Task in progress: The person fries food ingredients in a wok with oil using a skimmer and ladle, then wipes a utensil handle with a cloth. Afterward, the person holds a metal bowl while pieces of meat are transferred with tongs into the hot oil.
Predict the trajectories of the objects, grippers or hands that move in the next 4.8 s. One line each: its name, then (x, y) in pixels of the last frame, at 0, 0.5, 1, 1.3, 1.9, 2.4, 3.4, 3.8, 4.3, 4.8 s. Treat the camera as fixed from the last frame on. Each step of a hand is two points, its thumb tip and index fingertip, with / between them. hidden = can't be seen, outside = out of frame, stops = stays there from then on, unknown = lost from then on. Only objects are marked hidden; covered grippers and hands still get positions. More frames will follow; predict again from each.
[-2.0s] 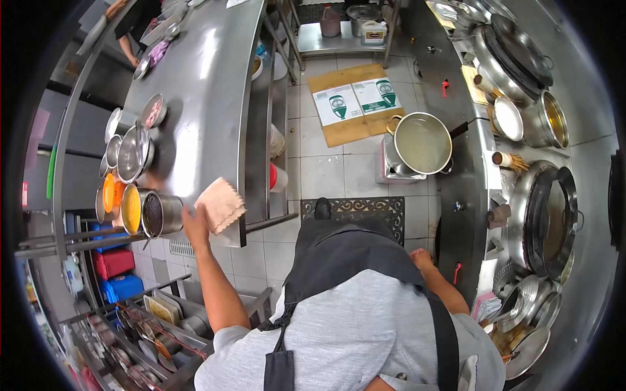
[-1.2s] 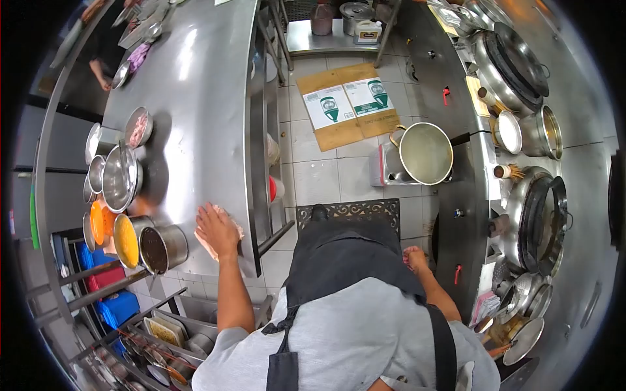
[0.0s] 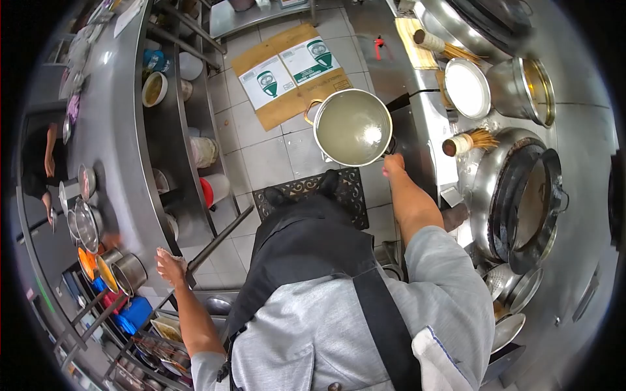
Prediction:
peach cloth: (176, 264) (176, 263) (174, 263) (174, 261) (171, 260) (166, 264) (156, 262) stops
metal tongs: hidden hidden hidden (382, 160) (336, 122) (250, 174) (220, 188) (207, 181) (181, 185) (101, 182)
metal bowl for floured meat: (86, 182) (86, 182) (86, 182) (86, 182) (86, 182) (86, 182) (85, 183) (93, 183) (97, 179) (113, 148)
left hand: (164, 249)/(155, 251) (170, 252)/(158, 252) (161, 250)/(153, 253) (165, 249)/(155, 250) (162, 249)/(155, 253) (161, 247)/(151, 247) (95, 163)/(90, 171) (97, 198)/(100, 203) (99, 196)/(101, 194) (118, 175)/(116, 184)
right hand: (386, 158)/(390, 155) (379, 158)/(385, 152) (379, 156)/(386, 152) (389, 160)/(396, 157) (393, 151)/(389, 124) (260, 218)/(251, 178) (237, 224)/(228, 190) (225, 216)/(217, 181) (193, 216)/(196, 185) (118, 212)/(97, 179)

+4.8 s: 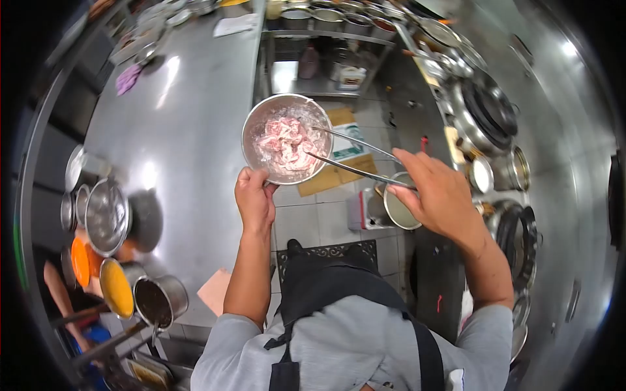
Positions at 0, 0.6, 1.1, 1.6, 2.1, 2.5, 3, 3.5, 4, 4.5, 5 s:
metal tongs: (362, 159) (509, 228) (553, 286) (550, 259) (523, 255) (542, 267) (529, 268) (528, 267) (536, 273) (524, 280) (536, 264)
metal bowl for floured meat: (287, 139) (437, 193) (501, 267) (497, 258) (514, 234) (506, 240) (494, 264) (514, 250) (519, 255) (508, 260) (513, 248)
floured meat piece: hidden (463, 188) (543, 260) (522, 255) (522, 255) (522, 255) hidden hidden hidden hidden hidden
floured meat piece: hidden hidden hidden hidden hidden (534, 241) (525, 259) hidden hidden hidden hidden
left hand: (264, 170)/(257, 178) (410, 210)/(405, 213) (485, 265)/(484, 265) (480, 255)/(481, 254) (491, 234)/(486, 234) (484, 238)/(481, 238) (477, 266)/(473, 268) (493, 250)/(490, 252) (499, 253)/(495, 254) (490, 259)/(486, 261) (492, 248)/(487, 250)
right hand: (399, 191)/(402, 156) (518, 253)/(527, 238) (547, 304)/(553, 298) (544, 272)/(550, 272) (525, 278)/(534, 266) (541, 295)/(550, 285) (527, 277)/(531, 276) (530, 286)/(536, 275) (534, 292)/(541, 284) (525, 288)/(528, 288) (537, 286)/(543, 277)

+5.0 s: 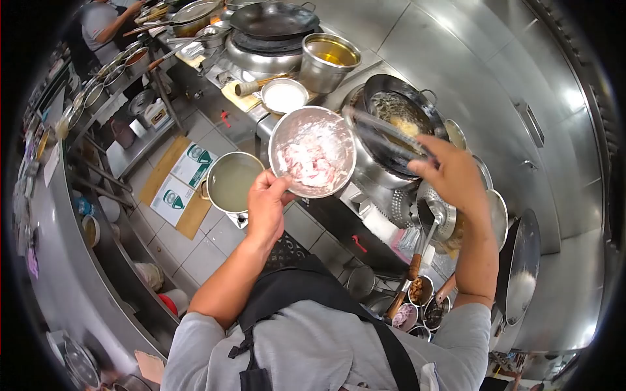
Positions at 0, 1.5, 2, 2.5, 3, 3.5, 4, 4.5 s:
metal tongs: (387, 136) (387, 140) (419, 101) (365, 115) (356, 160) (419, 145) (427, 150) (367, 164)
metal bowl for floured meat: (312, 152) (323, 145) (297, 162) (285, 145) (337, 144) (348, 155) (336, 165) (305, 138)
floured meat piece: hidden hidden hidden hidden hidden (375, 126) (409, 145) hidden
left hand: (286, 176)/(277, 186) (301, 172)/(293, 181) (274, 191)/(268, 199) (263, 177)/(257, 189) (309, 171)/(301, 184) (321, 174)/(311, 182) (305, 187)/(296, 196) (283, 168)/(276, 178)
right hand: (419, 162)/(424, 140) (417, 158)/(415, 140) (430, 116)/(434, 107) (400, 141)/(402, 116) (397, 186)/(399, 165) (447, 177)/(454, 159) (432, 160)/(440, 156) (409, 187)/(412, 160)

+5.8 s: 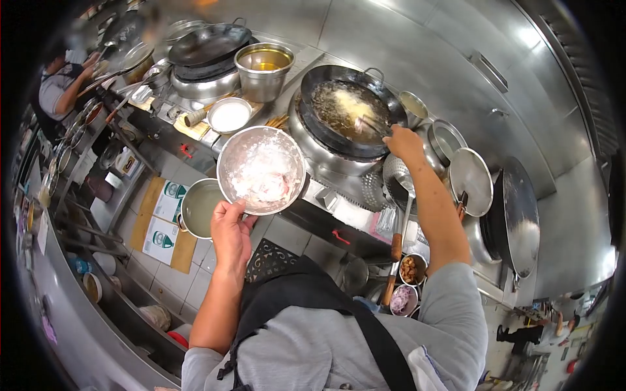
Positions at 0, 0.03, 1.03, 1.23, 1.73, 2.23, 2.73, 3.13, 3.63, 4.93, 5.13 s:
metal tongs: (376, 126) (376, 121) (374, 94) (320, 129) (294, 140) (323, 133) (340, 124) (393, 129) (334, 132) (380, 99) (387, 98)
metal bowl for floured meat: (260, 170) (259, 169) (230, 165) (231, 156) (236, 155) (258, 160) (266, 167) (261, 176) (249, 162) (270, 171) (268, 188)
floured meat piece: hidden hidden hidden hidden (237, 153) (262, 138) (282, 115) (371, 127) hidden hidden hidden
floured meat piece: hidden hidden hidden hidden hidden hidden hidden hidden hidden (327, 91) (367, 95)
left hand: (239, 199)/(235, 209) (238, 199)/(234, 209) (214, 196)/(209, 207) (218, 191)/(214, 203) (225, 193)/(222, 208) (241, 191)/(235, 201) (249, 196)/(243, 205) (242, 206)/(237, 213) (235, 195)/(230, 206) (250, 201)/(243, 212) (250, 219)/(245, 229)
right hand: (388, 139)/(395, 133) (388, 136)/(395, 131) (383, 115)/(392, 110) (351, 146)/(354, 122) (329, 157)/(326, 131) (359, 160)/(360, 134) (376, 154)/(380, 126) (404, 140)/(410, 131) (367, 150)/(370, 127) (400, 118)/(402, 103) (399, 110)/(402, 102)

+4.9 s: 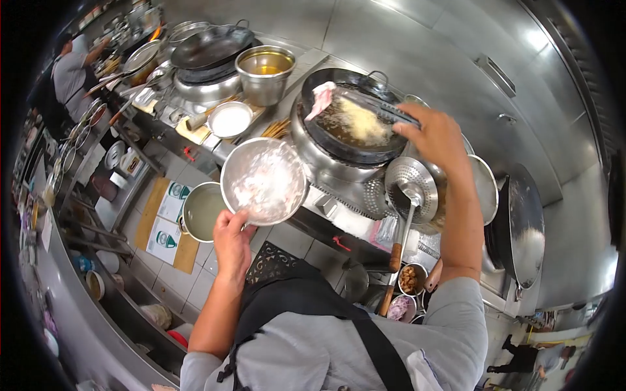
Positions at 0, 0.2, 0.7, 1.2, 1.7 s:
metal tongs: (377, 107) (389, 103) (378, 111) (301, 254) hidden
metal bowl for floured meat: (264, 181) (262, 198) (243, 236) (180, 286) (111, 333)
floured meat piece: (321, 99) (367, 101) hidden hidden hidden
left hand: (243, 210)/(237, 222) (243, 228)/(239, 238) (231, 268)/(228, 276) (177, 315)/(175, 318) (123, 350)/(123, 348)
right hand: (398, 127)/(401, 110) (400, 116)/(404, 107) (382, 140)/(390, 127) (305, 272)/(309, 270) (320, 301)/(326, 308)

